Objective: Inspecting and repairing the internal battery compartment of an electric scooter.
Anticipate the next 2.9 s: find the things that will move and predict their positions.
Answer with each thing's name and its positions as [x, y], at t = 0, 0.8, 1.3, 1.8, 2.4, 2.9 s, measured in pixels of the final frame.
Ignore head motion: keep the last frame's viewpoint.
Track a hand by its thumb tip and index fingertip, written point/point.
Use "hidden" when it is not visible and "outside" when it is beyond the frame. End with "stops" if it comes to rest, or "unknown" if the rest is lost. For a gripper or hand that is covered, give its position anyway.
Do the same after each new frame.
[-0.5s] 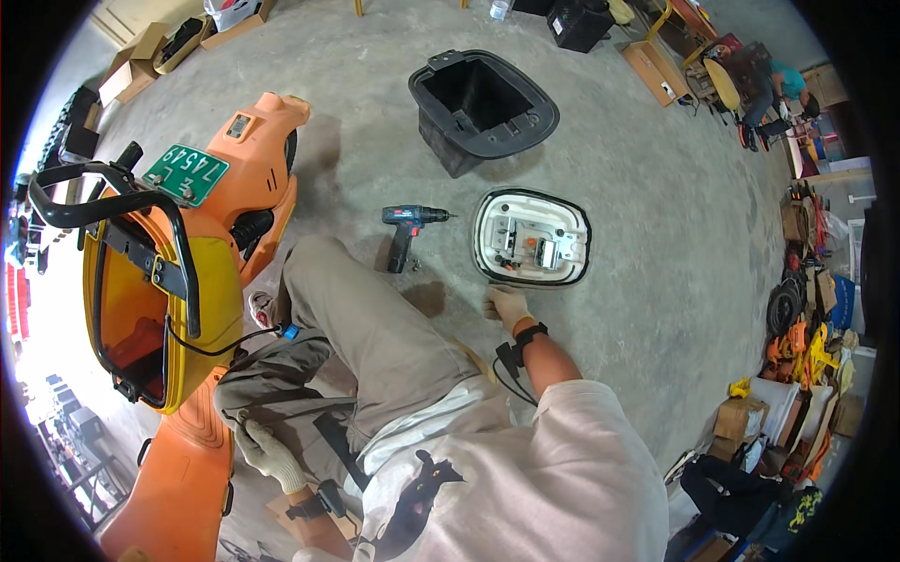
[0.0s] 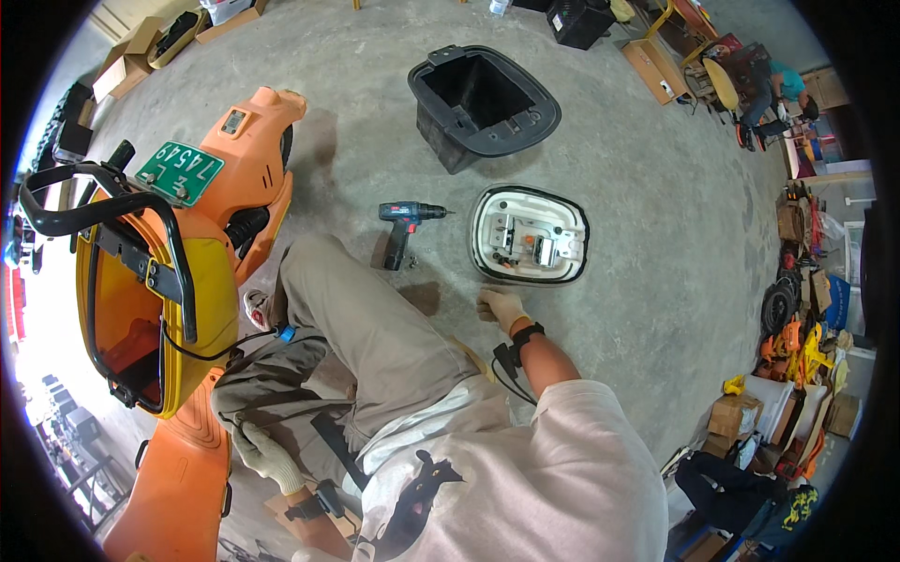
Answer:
right hand: [482, 292]/[479, 292] [479, 295]/[476, 291] [479, 295]/[477, 290] [481, 295]/[479, 291] [507, 269]/[505, 263] [487, 298]/[483, 297]

